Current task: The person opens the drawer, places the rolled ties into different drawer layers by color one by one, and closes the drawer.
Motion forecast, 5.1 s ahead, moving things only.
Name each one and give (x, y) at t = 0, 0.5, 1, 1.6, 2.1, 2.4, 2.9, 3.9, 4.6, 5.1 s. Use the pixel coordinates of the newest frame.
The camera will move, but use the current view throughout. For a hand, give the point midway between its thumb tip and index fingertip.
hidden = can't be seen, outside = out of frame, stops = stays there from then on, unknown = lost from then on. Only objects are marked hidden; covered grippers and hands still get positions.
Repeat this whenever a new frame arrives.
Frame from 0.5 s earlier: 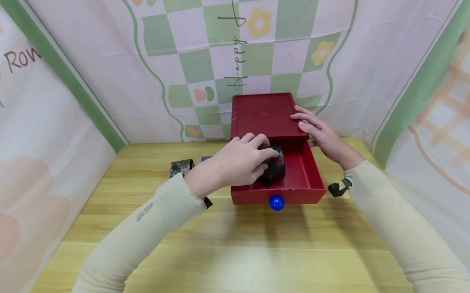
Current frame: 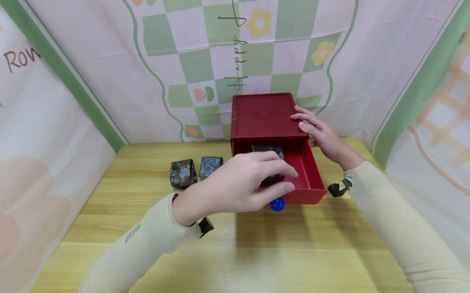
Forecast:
red drawer with blue knob: (300, 184) (300, 184) (300, 184) (300, 184) (277, 185) (277, 185) (277, 184) (275, 177) (275, 177) (273, 173)
left hand: (303, 185) (305, 226) (304, 232) (300, 223) (299, 212) (299, 213) (299, 212) (296, 202) (297, 202) (296, 196)

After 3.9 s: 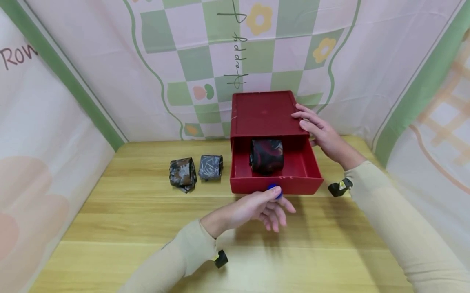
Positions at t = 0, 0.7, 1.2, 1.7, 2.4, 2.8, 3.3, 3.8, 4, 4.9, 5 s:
red drawer with blue knob: (275, 177) (276, 176) (274, 172) (275, 170) (274, 165) (273, 161) (272, 158) (271, 154) (271, 153) (269, 148) (269, 148)
left hand: (297, 202) (298, 201) (297, 195) (298, 194) (296, 188) (295, 183) (294, 177) (293, 171) (293, 170) (292, 160) (292, 160)

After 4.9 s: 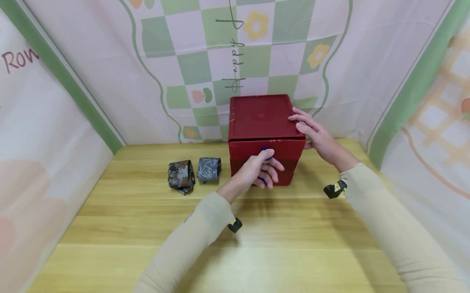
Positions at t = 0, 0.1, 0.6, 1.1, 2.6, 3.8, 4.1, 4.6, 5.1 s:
left hand: (288, 161) (288, 160) (288, 158) (287, 156) (276, 168) (282, 173) stops

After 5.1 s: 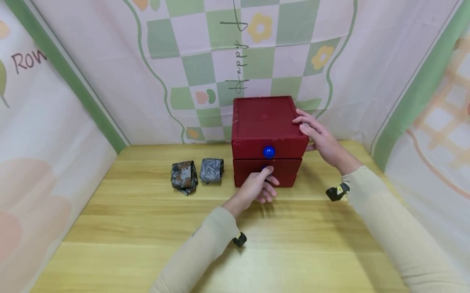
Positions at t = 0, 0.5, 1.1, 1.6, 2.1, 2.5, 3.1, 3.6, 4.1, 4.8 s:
red drawer with blue knob: (268, 167) (268, 170) (268, 173) (268, 173) (268, 174) (269, 175) (269, 178) (270, 181) (271, 183) (271, 187)
left hand: (286, 177) (286, 179) (286, 183) (286, 184) (286, 187) (287, 190) (287, 196) (288, 202) (289, 208) (289, 214)

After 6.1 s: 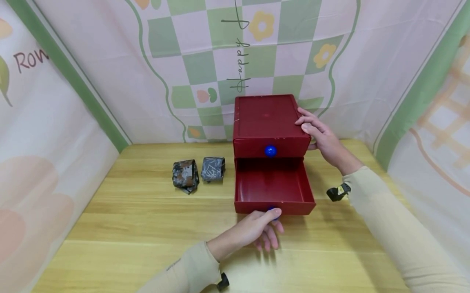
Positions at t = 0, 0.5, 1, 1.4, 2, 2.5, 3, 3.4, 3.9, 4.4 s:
left hand: (291, 222) (293, 227) (277, 218) (233, 171) (198, 137) (189, 134) (188, 149) (191, 156) (190, 162) (191, 166)

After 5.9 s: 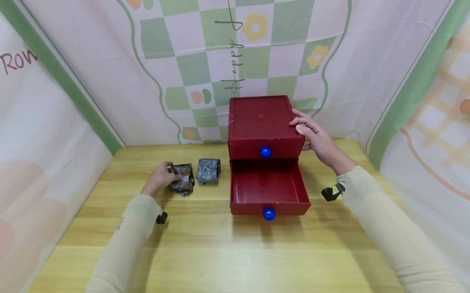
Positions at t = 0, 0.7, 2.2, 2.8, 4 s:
brown and gray floral rolled tie: (181, 178) (181, 178) (180, 176) (180, 171) (210, 174)
left hand: (187, 168) (187, 172) (187, 165) (186, 160) (216, 158)

